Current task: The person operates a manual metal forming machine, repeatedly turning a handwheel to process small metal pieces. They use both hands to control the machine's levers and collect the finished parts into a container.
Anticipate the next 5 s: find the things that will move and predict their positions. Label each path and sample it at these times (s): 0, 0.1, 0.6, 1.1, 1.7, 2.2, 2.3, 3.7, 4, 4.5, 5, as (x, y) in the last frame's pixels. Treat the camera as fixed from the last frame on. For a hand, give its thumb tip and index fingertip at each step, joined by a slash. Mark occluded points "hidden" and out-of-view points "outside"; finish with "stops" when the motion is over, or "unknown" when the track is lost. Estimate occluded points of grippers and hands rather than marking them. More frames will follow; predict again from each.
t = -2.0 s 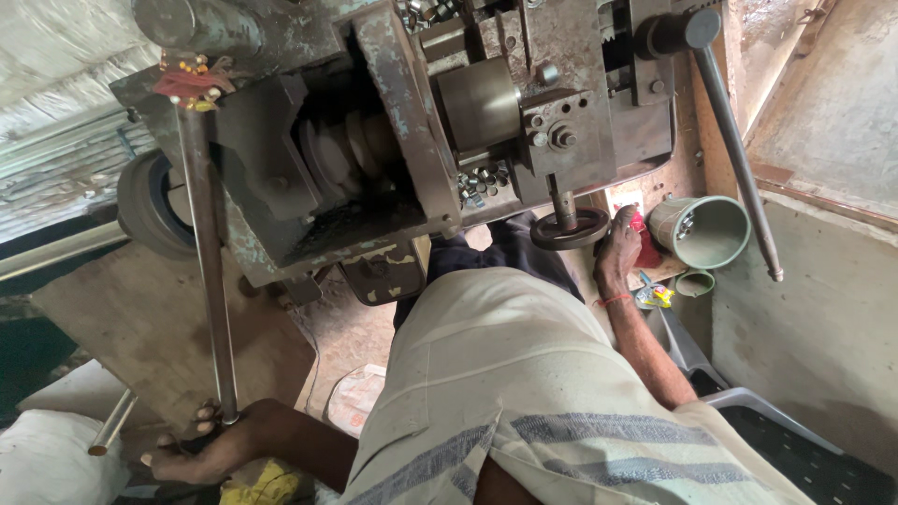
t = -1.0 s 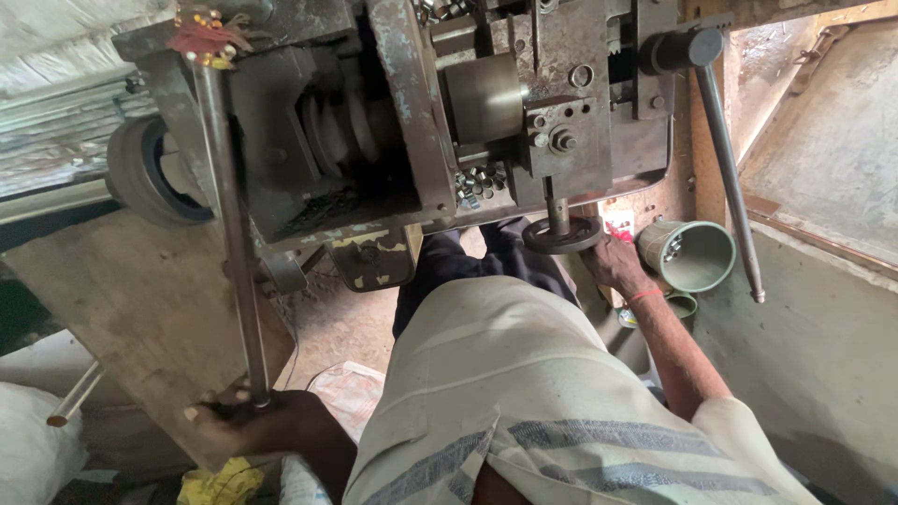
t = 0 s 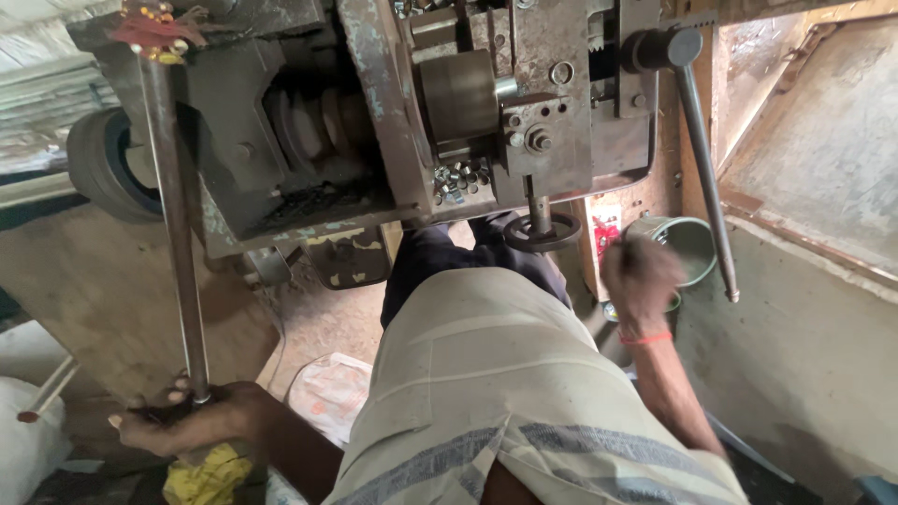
long steel lever with red cloth tie: (177, 231) (181, 234) (205, 229) (202, 225) (189, 229) (198, 229) (198, 235) (163, 235) (165, 238) (168, 234) (172, 239)
dark steel lever with round hub: (706, 173) (703, 177) (806, 43) (746, 140) (709, 169) (702, 180) (697, 182) (716, 182) stops
left hand: (158, 401)/(138, 402) (133, 423)/(139, 400) (203, 395)/(169, 406) (187, 386)/(146, 402) (192, 392)/(146, 408) (204, 390)/(155, 404) (194, 400)/(153, 410) (89, 439)/(103, 405) stops
right hand: (616, 245)/(621, 244) (669, 239)/(674, 245) (831, 82)/(842, 104) (760, 163)/(789, 181) (702, 187)/(718, 205) (744, 226)/(692, 230) (782, 225)/(708, 210) (506, 241)/(510, 241) (509, 253)/(507, 257) (542, 237)/(538, 230) (601, 231)/(565, 247)

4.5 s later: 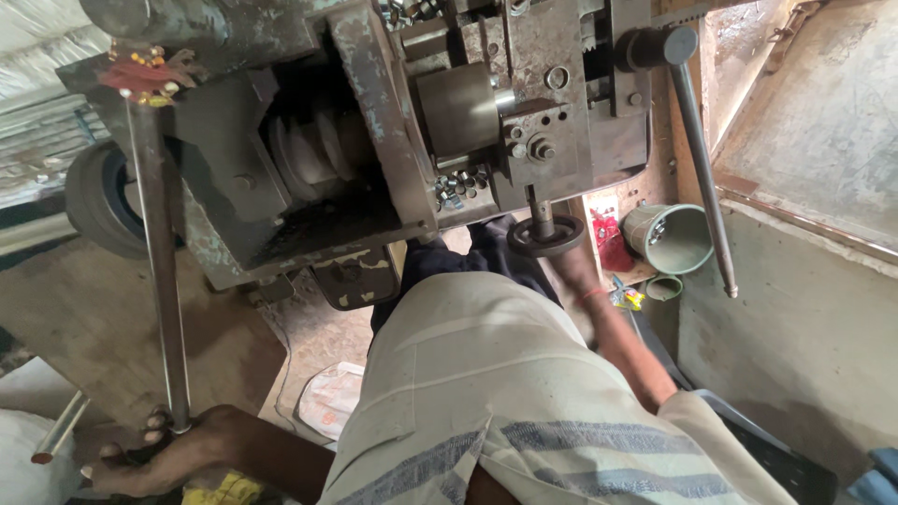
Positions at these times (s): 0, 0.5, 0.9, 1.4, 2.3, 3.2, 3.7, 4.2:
long steel lever with red cloth tie: (161, 267) (166, 271) (160, 268) (164, 271) (178, 278) (170, 272) (164, 270) (180, 272)
left hand: (100, 472)/(105, 442) (101, 475)/(106, 442) (87, 470)/(107, 442) (88, 480)/(110, 448) (104, 485)/(135, 450) (98, 483)/(106, 445) (143, 446)/(89, 472) (122, 483)/(138, 445)
right hand: (535, 239)/(531, 231) (593, 231)/(559, 248) (603, 224)/(570, 253) (529, 258)/(524, 256) (524, 250)/(519, 244) (602, 224)/(567, 246) (529, 251)/(525, 248) (541, 248)/(530, 244)

